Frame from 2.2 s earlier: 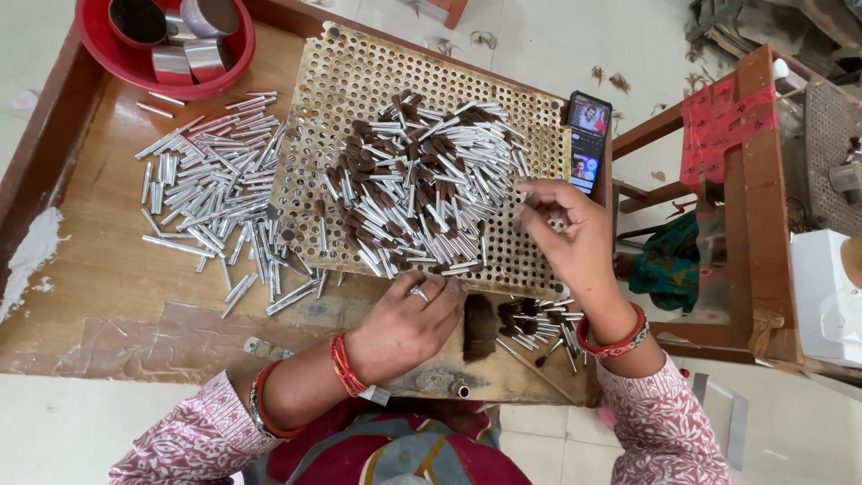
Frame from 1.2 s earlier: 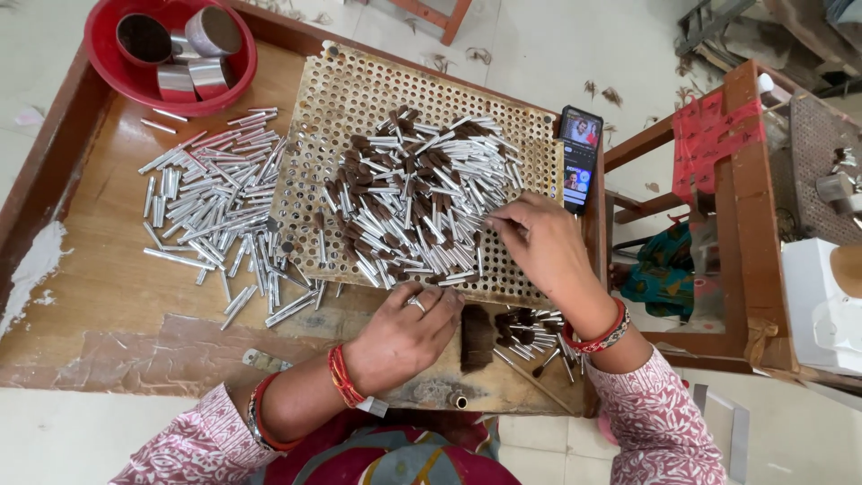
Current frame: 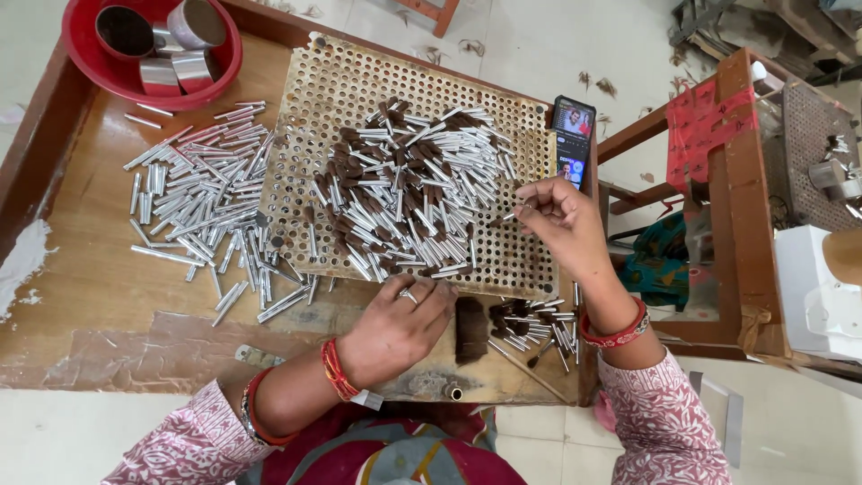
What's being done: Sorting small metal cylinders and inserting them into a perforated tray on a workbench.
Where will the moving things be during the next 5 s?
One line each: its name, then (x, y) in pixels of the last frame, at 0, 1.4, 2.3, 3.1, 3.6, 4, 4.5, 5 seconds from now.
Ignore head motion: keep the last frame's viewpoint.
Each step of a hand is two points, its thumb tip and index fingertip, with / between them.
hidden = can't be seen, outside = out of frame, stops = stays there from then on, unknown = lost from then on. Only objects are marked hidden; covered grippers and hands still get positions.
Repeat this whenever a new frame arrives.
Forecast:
silver ferrule with brown bristles: hidden hidden (482, 194) (498, 207) (483, 207) hidden hidden hidden
silver ferrule with brown bristles: hidden hidden hidden hidden hidden (485, 194) (507, 200) (497, 196)
right hand: (520, 211)/(522, 197) (517, 203)/(519, 189) (487, 202)/(493, 193) (512, 200)/(515, 186) (490, 205)/(510, 209) (493, 202)/(498, 195) (523, 194)/(520, 186) (503, 196)/(518, 197)

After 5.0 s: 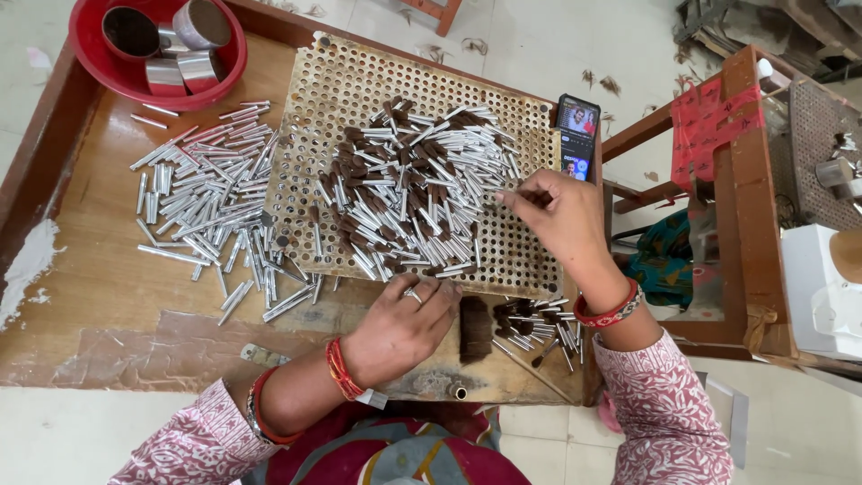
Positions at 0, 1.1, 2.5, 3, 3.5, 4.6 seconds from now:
pile of silver ferrules with brown bristles: (415, 187) (415, 187) (415, 187) (415, 187) (415, 187) (451, 181)
left hand: (433, 326)/(455, 292) (432, 325)/(452, 292) (413, 333)/(424, 301) (437, 410)/(448, 394) (392, 344)/(406, 320) (445, 291)/(467, 193)
right hand: (504, 196)/(519, 197) (512, 190)/(512, 180) unknown

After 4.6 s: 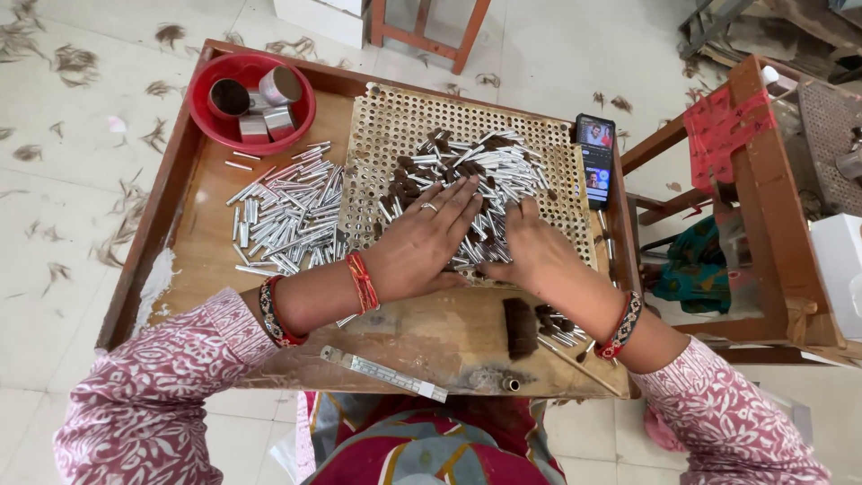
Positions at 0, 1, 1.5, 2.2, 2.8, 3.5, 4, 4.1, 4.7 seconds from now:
pile of silver ferrules with brown bristles: (461, 189) (471, 190) (473, 193) (487, 190) (462, 192) (440, 204) stops
small bunch of bristled ferrules: hidden hidden (542, 201) (550, 179) (543, 183) stops
silver ferrule with brown bristles: hidden hidden hidden (500, 288) (500, 288) (500, 299) (518, 277) (517, 279) (495, 281)
left hand: (462, 284)/(475, 195) (472, 264)/(474, 187) (472, 265)/(471, 185) (466, 261)/(464, 177) (417, 225)/(408, 165) (459, 336)/(471, 320) (463, 322)/(463, 312) (464, 324)/(464, 313) (426, 320)/(440, 298)
right hand: (484, 272)/(515, 217) (492, 257)/(511, 226) (539, 223)/(553, 206) (548, 188)/(565, 175) (567, 165)/(572, 169) (514, 286)/(518, 275) (531, 271)/(529, 255) (530, 271)/(529, 253) (505, 283)/(526, 283)

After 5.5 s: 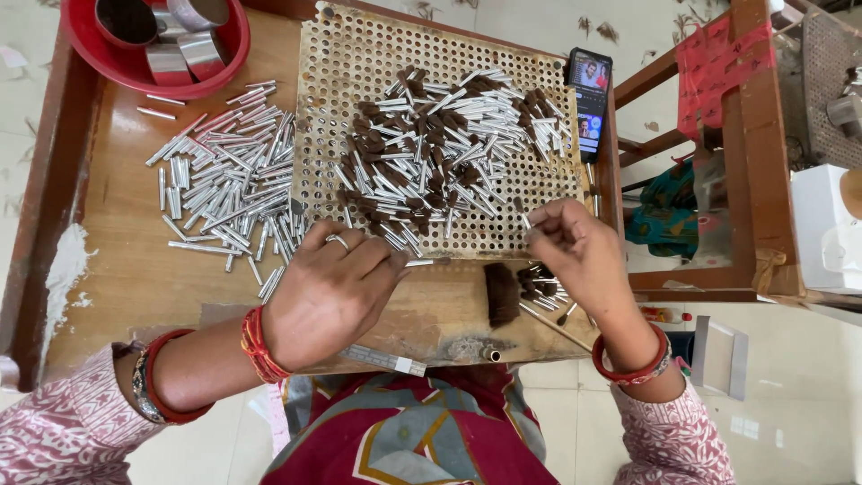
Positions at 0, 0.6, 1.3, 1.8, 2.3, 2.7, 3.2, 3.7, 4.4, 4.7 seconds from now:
silver ferrule with brown bristles: (424, 263) (425, 266) (452, 275) (491, 255) (521, 240) (503, 250) hidden hidden hidden hidden
silver ferrule with brown bristles: hidden hidden hidden hidden hidden hidden (504, 209) (507, 245) hidden hidden
silver ferrule with brown bristles: hidden hidden hidden hidden hidden hidden hidden (479, 209) (475, 214) (496, 233)
left hand: (393, 280)/(401, 261) (389, 286)/(398, 268) (411, 295)/(419, 278) (419, 295)/(418, 271) (320, 207)/(318, 176) (311, 201)/(310, 170) (304, 199)/(295, 156) (306, 198)/(299, 166) stops
right hand: (532, 239)/(536, 227) (527, 225)/(532, 207) (481, 285)/(482, 261) (505, 280)/(501, 260) (532, 238)/(541, 220) (512, 248)/(528, 246) (513, 220)/(517, 206) (526, 241)/(524, 224) (487, 229)/(496, 219) (516, 237)/(514, 226)

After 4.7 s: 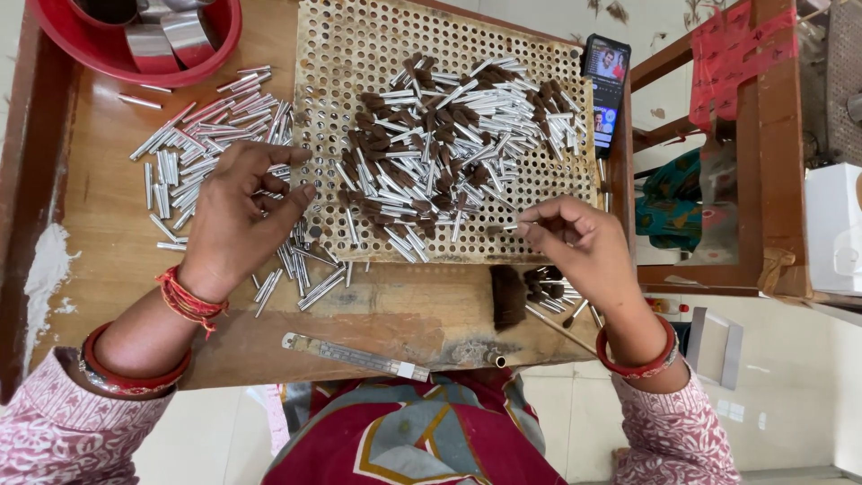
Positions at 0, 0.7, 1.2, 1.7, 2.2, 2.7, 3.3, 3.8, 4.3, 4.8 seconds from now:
silver ferrule with brown bristles: (497, 197) (497, 197) (513, 214) (508, 243) (484, 250) hidden hidden hidden hidden hidden
silver ferrule with brown bristles: hidden hidden hidden hidden hidden (512, 200) (507, 226) hidden hidden hidden
silver ferrule with brown bristles: hidden hidden hidden hidden hidden hidden hidden (487, 200) (522, 223) (511, 230)
right hand: (527, 233)/(524, 222) (504, 235)/(529, 236) (524, 226)/(527, 213) (525, 239)/(523, 224) (494, 246)/(527, 251) (523, 218)/(525, 205) (520, 222)/(526, 206) (488, 215)/(495, 194) (542, 220)/(541, 202) (517, 227)/(538, 228)

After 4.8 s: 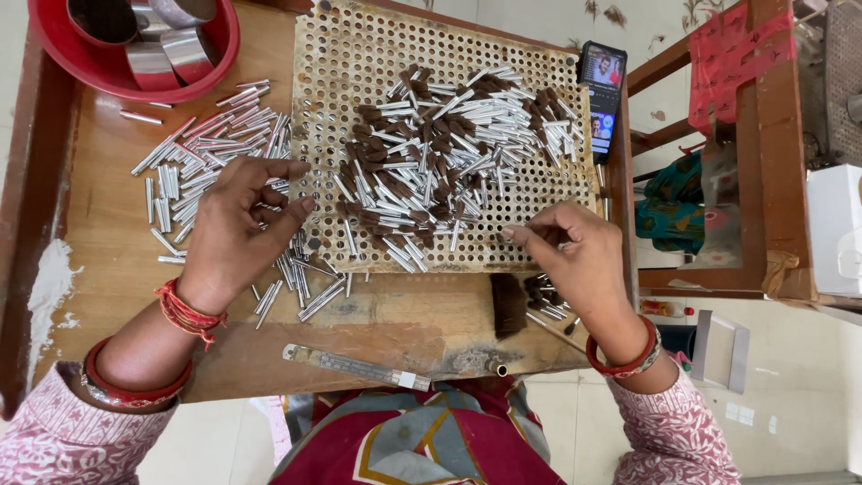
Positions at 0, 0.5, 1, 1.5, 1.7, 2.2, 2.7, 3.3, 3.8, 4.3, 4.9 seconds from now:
silver ferrule with brown bristles: hidden (495, 196) (526, 231) (512, 230) hidden hidden hidden hidden hidden hidden hidden
silver ferrule with brown bristles: hidden hidden (499, 178) (499, 178) (499, 184) (524, 216) (521, 222) hidden hidden hidden hidden
silver ferrule with brown bristles: hidden hidden hidden hidden hidden hidden hidden hidden (514, 220) (490, 222) hidden
right hand: (513, 230)/(534, 231) (502, 213)/(505, 203) (546, 224)/(548, 202) (519, 229)/(543, 229) (501, 205)/(516, 197) (547, 210)/(547, 201) (532, 217)/(539, 207) (515, 198)/(520, 185) (531, 214)/(532, 199) (499, 221)/(524, 218) (520, 206)/(526, 191)

